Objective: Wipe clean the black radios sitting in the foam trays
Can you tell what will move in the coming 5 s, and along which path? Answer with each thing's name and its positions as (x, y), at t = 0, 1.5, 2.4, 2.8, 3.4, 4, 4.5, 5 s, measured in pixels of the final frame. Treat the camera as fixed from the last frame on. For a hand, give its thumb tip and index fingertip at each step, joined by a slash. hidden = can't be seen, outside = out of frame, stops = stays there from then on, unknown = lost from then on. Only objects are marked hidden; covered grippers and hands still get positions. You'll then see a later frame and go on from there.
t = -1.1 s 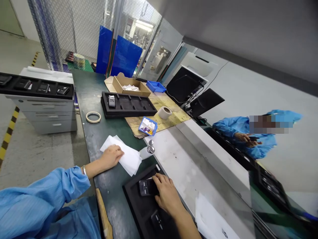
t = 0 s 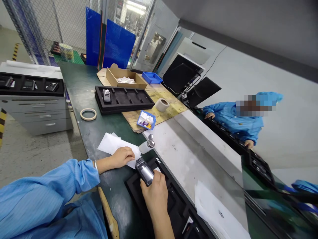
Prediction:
black radio: (145, 171) (134, 172) (136, 172) (143, 170) (128, 167) (159, 174) (178, 188) (176, 187)
white protective bag: (122, 149) (121, 149) (126, 151) (134, 163) (125, 163) (158, 171) (176, 185) (173, 185)
left hand: (135, 158)/(134, 160) (131, 165)/(132, 165) (125, 171)/(144, 160) (135, 173)/(145, 151) (134, 177)/(137, 149) (154, 178)/(161, 153) (168, 187)/(182, 175) (163, 183)/(180, 178)
right hand: (145, 178)/(153, 170) (133, 177)/(139, 165) (127, 177)/(137, 161) (134, 178)/(150, 155) (134, 171)/(131, 172) (183, 180)/(179, 177) unknown

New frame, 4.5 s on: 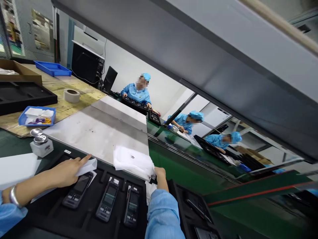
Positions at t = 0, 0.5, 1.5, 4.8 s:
black radio: (78, 191) (78, 191) (78, 191) (63, 195)
white protective bag: (85, 167) (87, 167) (88, 168) (53, 171)
white protective bag: (16, 169) (16, 169) (16, 169) (23, 173)
left hand: (76, 174)/(90, 154) (73, 174)/(92, 157) (74, 177)/(93, 159) (12, 182)/(14, 185)

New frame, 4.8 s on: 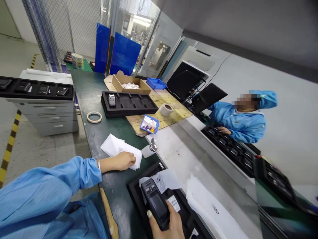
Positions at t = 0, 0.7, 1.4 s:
black radio: (155, 201) (139, 183) (129, 178)
left hand: (133, 163)/(133, 165) (127, 163)/(131, 163) (123, 165)/(124, 162)
right hand: (155, 209)/(167, 201) (139, 188)/(146, 177) (129, 183)/(137, 172)

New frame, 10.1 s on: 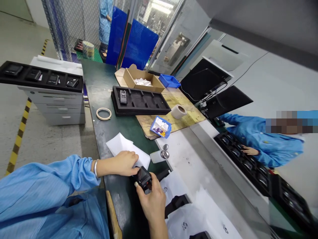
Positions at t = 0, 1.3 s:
black radio: (143, 178) (147, 188)
white protective bag: (132, 153) (150, 195)
left hand: (136, 168)/(135, 164) (152, 206)/(158, 181)
right hand: (139, 182)/(149, 172) (155, 209)/(160, 192)

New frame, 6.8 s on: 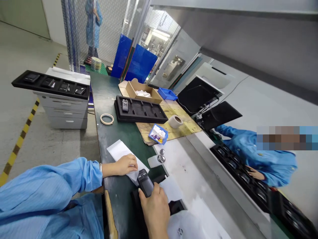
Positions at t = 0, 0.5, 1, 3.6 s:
black radio: (146, 184) (140, 181) (135, 178) (144, 177)
white protective bag: (127, 161) (127, 164) (128, 168) (143, 176)

